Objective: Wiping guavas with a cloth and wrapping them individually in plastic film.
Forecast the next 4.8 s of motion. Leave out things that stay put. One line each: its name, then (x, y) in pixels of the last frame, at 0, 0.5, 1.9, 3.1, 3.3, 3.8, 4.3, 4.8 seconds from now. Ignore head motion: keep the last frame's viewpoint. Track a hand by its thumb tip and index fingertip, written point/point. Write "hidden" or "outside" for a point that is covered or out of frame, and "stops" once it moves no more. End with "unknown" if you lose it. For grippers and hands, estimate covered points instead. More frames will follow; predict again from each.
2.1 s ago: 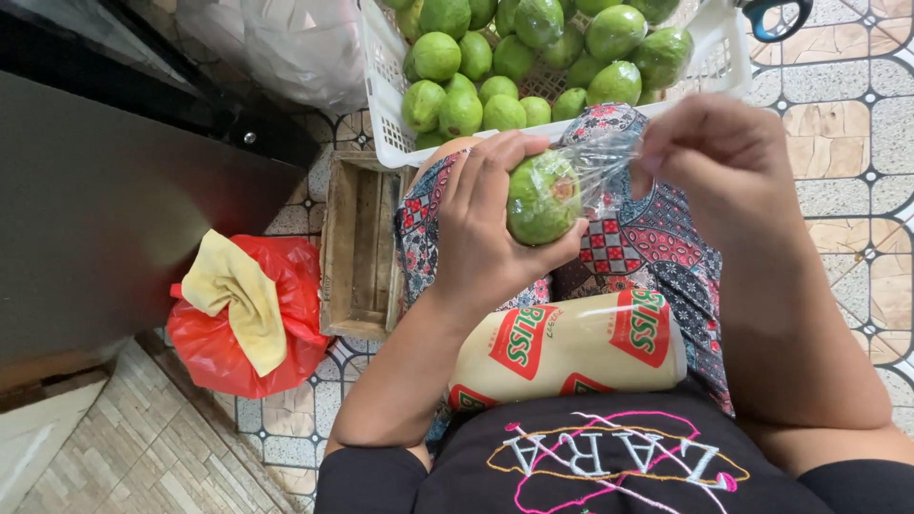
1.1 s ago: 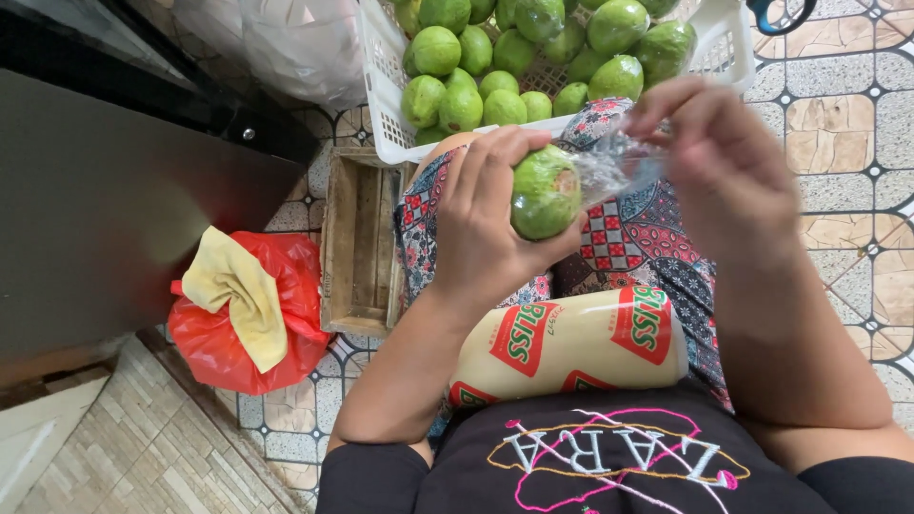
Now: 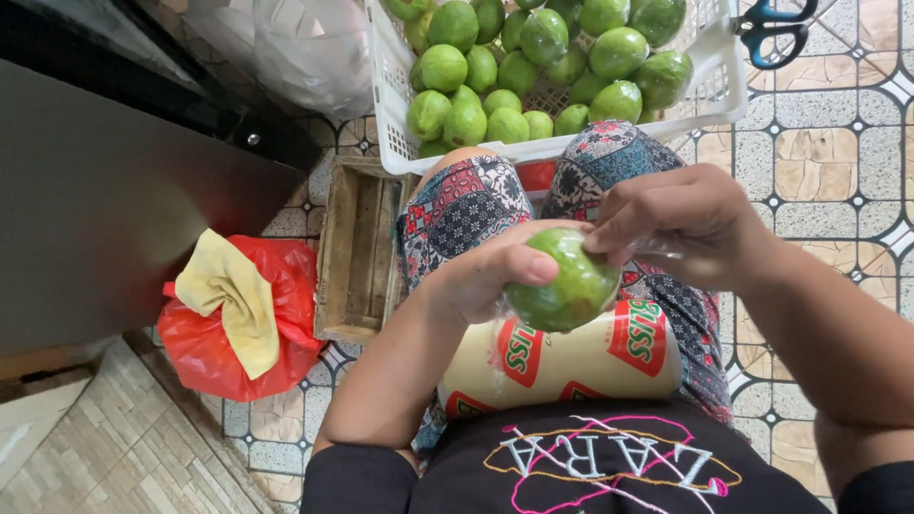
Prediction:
green guava in plastic film: (561, 280) (573, 264) (556, 287) (573, 248) (575, 252) (574, 253) (576, 242) (557, 220)
left hand: (540, 268)/(605, 250) (587, 306)/(597, 218) (537, 271)/(625, 240) (603, 298)/(573, 164) (602, 290)/(574, 166) (605, 294)/(587, 197) (589, 284)/(584, 215) (552, 239)/(534, 184)
right hand: (608, 256)/(602, 258) (643, 273)/(627, 260) (608, 261)/(600, 257) (620, 248)/(609, 243) (618, 246)/(611, 234) (605, 226)/(591, 203) (701, 156)/(650, 134) (712, 233)/(717, 215)

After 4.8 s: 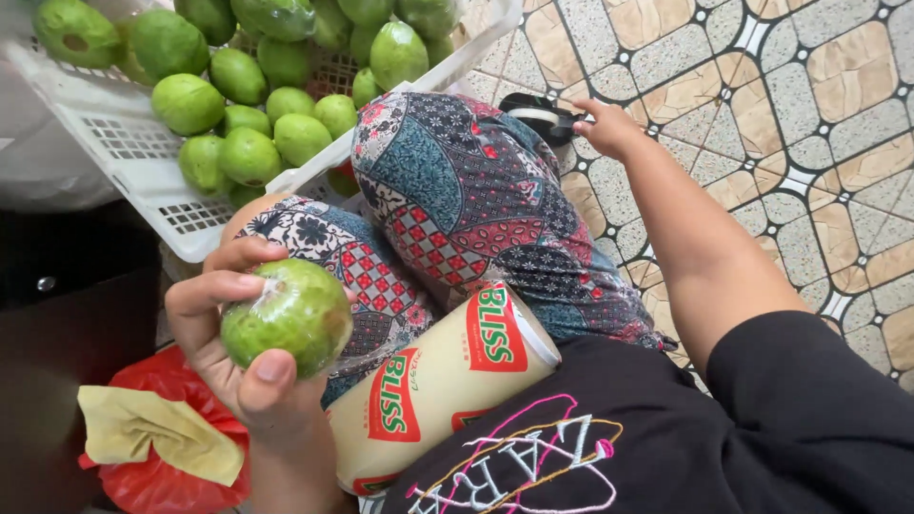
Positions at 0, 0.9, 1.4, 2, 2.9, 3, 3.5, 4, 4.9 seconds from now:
green guava in plastic film: (288, 317) (312, 299) (311, 303) (334, 321) (343, 382) (343, 383) (370, 373) (403, 359) (254, 355)
left hand: (280, 352)/(248, 290) (314, 332)/(284, 268) (317, 342)/(286, 275) (377, 361)/(337, 298) (390, 407)/(340, 369) (389, 405)/(337, 370) (395, 408)/(322, 374) (429, 387)/(342, 340) (261, 358)/(182, 235)
right hand: (577, 127)/(576, 105) (592, 146)/(584, 151) (595, 146)/(589, 151) (613, 139)/(607, 147) (417, 377)/(437, 357) (417, 377)/(431, 352) (425, 330)/(421, 307) (446, 316)/(453, 290) (292, 393)/(243, 305)

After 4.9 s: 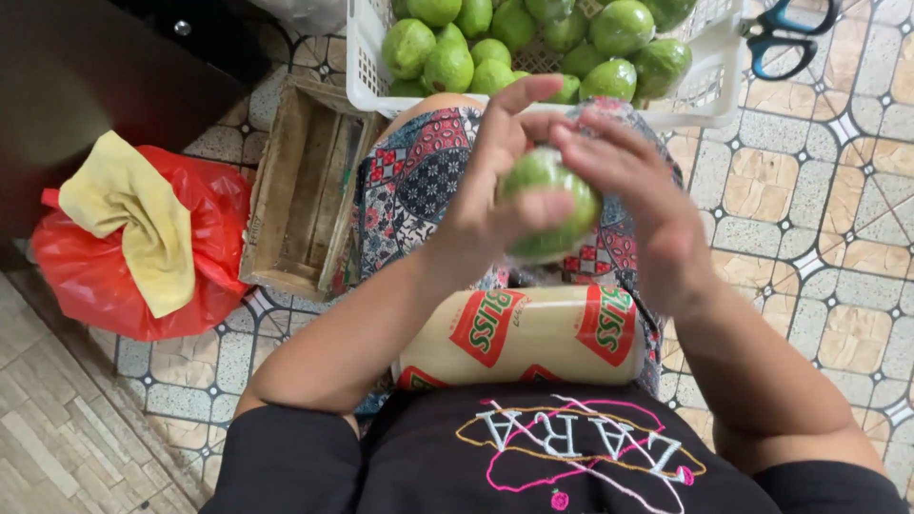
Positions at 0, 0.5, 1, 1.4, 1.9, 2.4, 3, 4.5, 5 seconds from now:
green guava in plastic film: (548, 203) (549, 148) (555, 158) (546, 157) (529, 156) (552, 206) (558, 181) (570, 190) (584, 194)
left hand: (555, 208)/(553, 79) (519, 132)/(564, 133) (544, 152)/(557, 111) (546, 180)/(538, 100) (530, 169)/(515, 103) (600, 256)/(540, 181) (556, 175)/(560, 125) (522, 170)/(538, 99) (592, 250)/(590, 141)
right hand: (676, 239)/(559, 162) (564, 236)/(636, 91) (628, 178)/(641, 173) (655, 219)/(702, 88) (607, 176)/(599, 193) (605, 212)/(616, 131) (640, 151)/(608, 159) (636, 174)/(634, 200) (650, 200)/(640, 205)

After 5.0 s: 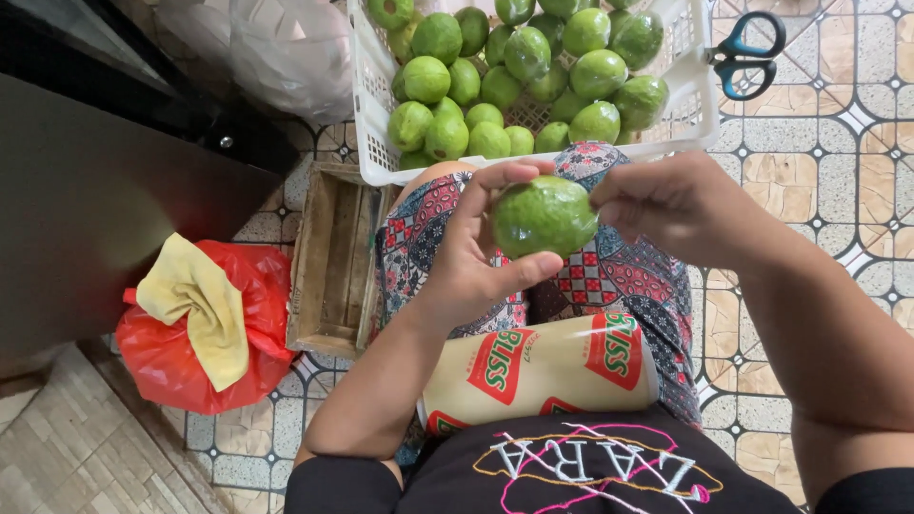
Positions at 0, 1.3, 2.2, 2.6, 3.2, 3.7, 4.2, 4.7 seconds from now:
green guava in plastic film: (544, 220) (550, 225) (546, 224) (531, 211) (545, 240) (535, 235) (545, 251) (544, 221)
left hand: (555, 271)/(533, 175) (570, 277)/(550, 187) (566, 271)/(537, 188) (553, 264)/(521, 170) (519, 257)/(560, 195) (513, 263)/(542, 182) (516, 288)/(552, 195) (563, 259)/(540, 173)
right hand: (612, 216)/(603, 222) (608, 216)/(622, 214) (598, 216)/(594, 211) (591, 196)/(591, 198) (593, 242)/(592, 229) (598, 256)/(591, 234) (597, 267)/(563, 188) (562, 263)/(576, 167)

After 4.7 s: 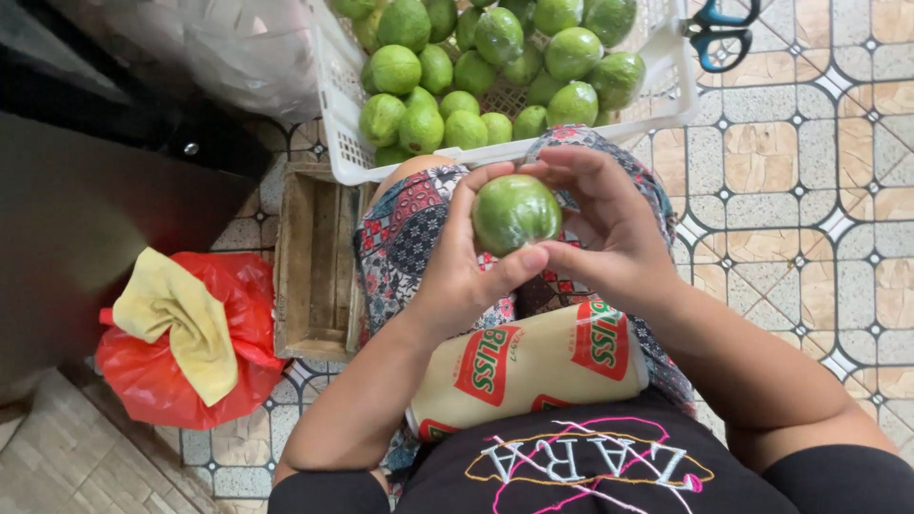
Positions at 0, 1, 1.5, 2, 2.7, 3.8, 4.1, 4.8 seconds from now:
green guava in plastic film: (517, 216) (634, 167) (624, 167) (622, 181) (505, 197) (395, 262) (381, 255) (422, 242)
left hand: (538, 256)/(510, 166) (524, 225)/(536, 159) (526, 223)/(531, 163) (531, 235)/(535, 174) (497, 236)/(509, 177) (442, 240)/(468, 174) (436, 241)/(443, 166) (528, 271)/(429, 176)
right hand: (538, 259)/(547, 158) (663, 231)/(666, 226) (657, 229)/(654, 238) (665, 249)/(670, 261) (683, 234)/(683, 239) (498, 228)/(522, 263) (491, 203)/(508, 242) (542, 225)/(563, 244)

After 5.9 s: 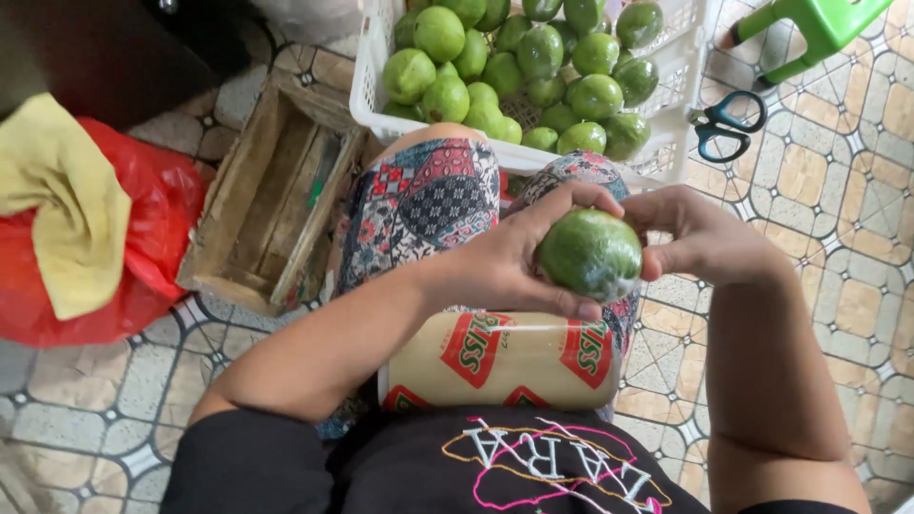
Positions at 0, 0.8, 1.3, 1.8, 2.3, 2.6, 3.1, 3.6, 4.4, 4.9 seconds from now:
green guava in plastic film: (590, 256) (655, 24) (654, 13) (675, 13) (675, 13) (675, 13) hidden hidden hidden hidden
unwrapped green guava: (484, 120) (484, 120) (484, 120) (484, 120) (484, 120) (650, 83) (731, 201) (712, 230) (695, 233) (686, 237)
Bliss plastic film roll: (500, 363) (500, 363) (500, 363) (500, 363) (500, 363) (498, 314) (496, 348) (513, 337) (497, 329) (503, 324)
left hand: (589, 324)/(619, 215) (556, 195)/(538, 116) (383, 140)/(363, 102) (463, 148)/(447, 100) (450, 233)/(454, 185) (498, 316)/(528, 303) (493, 394)/(514, 298) (505, 337)/(514, 297) (573, 313)/(567, 314) (577, 317)/(570, 305)
right hand: (649, 276)/(607, 251) (606, 99)/(655, 2) (633, 59)/outside (480, 149)/(484, 112) (521, 125)/(518, 83) (698, 105)/(699, 42) (765, 187)/(732, 164) (745, 239)/(709, 195) (750, 242)/(708, 197) (739, 246)/(693, 199)

